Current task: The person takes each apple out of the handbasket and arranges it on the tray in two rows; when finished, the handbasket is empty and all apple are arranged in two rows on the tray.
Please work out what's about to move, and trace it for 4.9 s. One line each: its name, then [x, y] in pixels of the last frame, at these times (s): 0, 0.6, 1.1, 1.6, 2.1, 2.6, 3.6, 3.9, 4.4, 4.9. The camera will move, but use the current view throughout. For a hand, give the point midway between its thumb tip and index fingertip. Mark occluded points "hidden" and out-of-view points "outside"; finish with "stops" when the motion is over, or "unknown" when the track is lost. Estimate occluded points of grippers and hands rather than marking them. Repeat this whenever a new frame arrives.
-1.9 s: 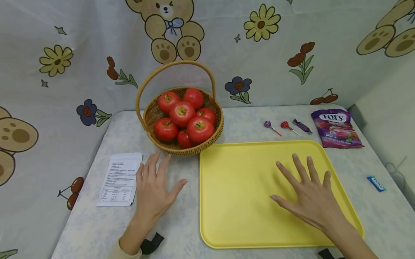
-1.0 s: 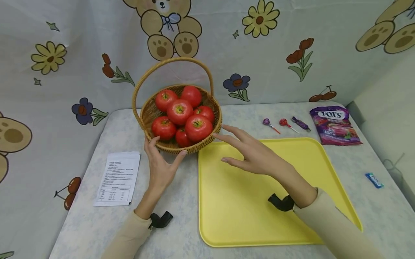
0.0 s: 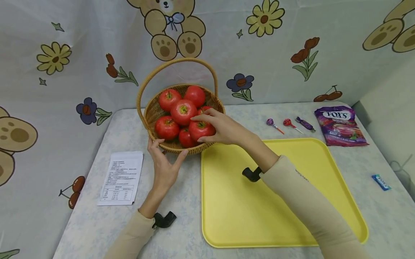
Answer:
red apple: [202, 129] [202, 130] [200, 128] [203, 129] [221, 144] [235, 158] [232, 161] stops
right hand: [198, 131] [198, 131] [197, 130] [200, 132] [221, 150] [234, 162] [231, 163] [231, 162] [228, 145] [202, 119]

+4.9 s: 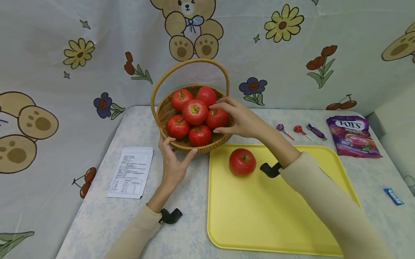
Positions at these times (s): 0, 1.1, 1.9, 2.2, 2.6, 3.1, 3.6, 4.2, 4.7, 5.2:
red apple: [195, 112] [194, 112] [214, 120] [226, 119] [254, 130] [270, 152] [272, 162] stops
right hand: [215, 120] [191, 116] [213, 123] [226, 124] [255, 135] [272, 156] [273, 165] [274, 166] [270, 150] [242, 130]

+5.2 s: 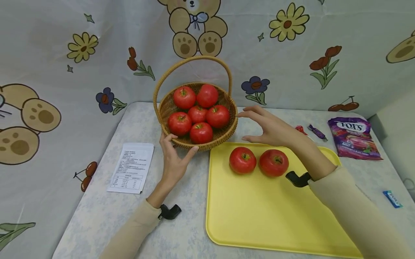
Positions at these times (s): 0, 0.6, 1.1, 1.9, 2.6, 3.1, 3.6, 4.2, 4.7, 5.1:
red apple: [218, 117] [218, 117] [214, 117] [214, 117] [217, 110] [241, 114] [285, 135] [307, 163] [304, 164] [302, 164]
right hand: [244, 128] [212, 120] [210, 120] [212, 120] [216, 113] [241, 119] [286, 141] [307, 167] [304, 168] [301, 170]

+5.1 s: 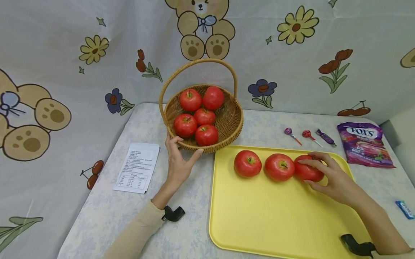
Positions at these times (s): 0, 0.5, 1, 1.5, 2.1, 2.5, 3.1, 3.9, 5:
red apple: [206, 135] [206, 135] [206, 135] [206, 135] [206, 135] [206, 135] [205, 137] [206, 136] [242, 116]
right hand: [308, 175] [307, 175] [306, 171] [279, 144] [220, 127] [204, 131] [205, 140] [206, 139] [245, 121]

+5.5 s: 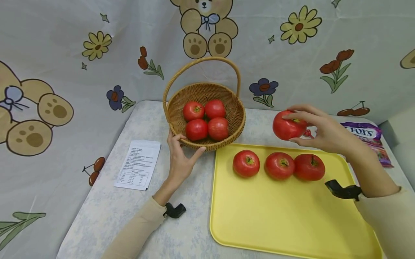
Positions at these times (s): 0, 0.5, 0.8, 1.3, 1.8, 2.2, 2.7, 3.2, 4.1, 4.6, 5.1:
red apple: [289, 125] [329, 147] [343, 157] [341, 170] stops
right hand: [294, 131] [333, 154] [348, 164] [342, 177] [341, 178] [341, 178] [340, 168] [294, 145] [218, 126] [218, 130] [218, 132]

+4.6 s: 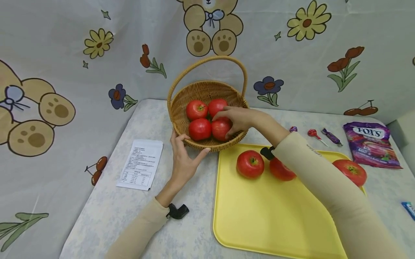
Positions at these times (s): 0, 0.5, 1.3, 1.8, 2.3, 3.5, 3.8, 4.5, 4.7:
red apple: [221, 129] [222, 130] [223, 127] [224, 122] [230, 117] [256, 195] [255, 200] [256, 205] [256, 205]
right hand: [222, 130] [222, 132] [223, 128] [224, 123] [231, 120] [257, 201] [255, 206] [253, 210] [253, 210]

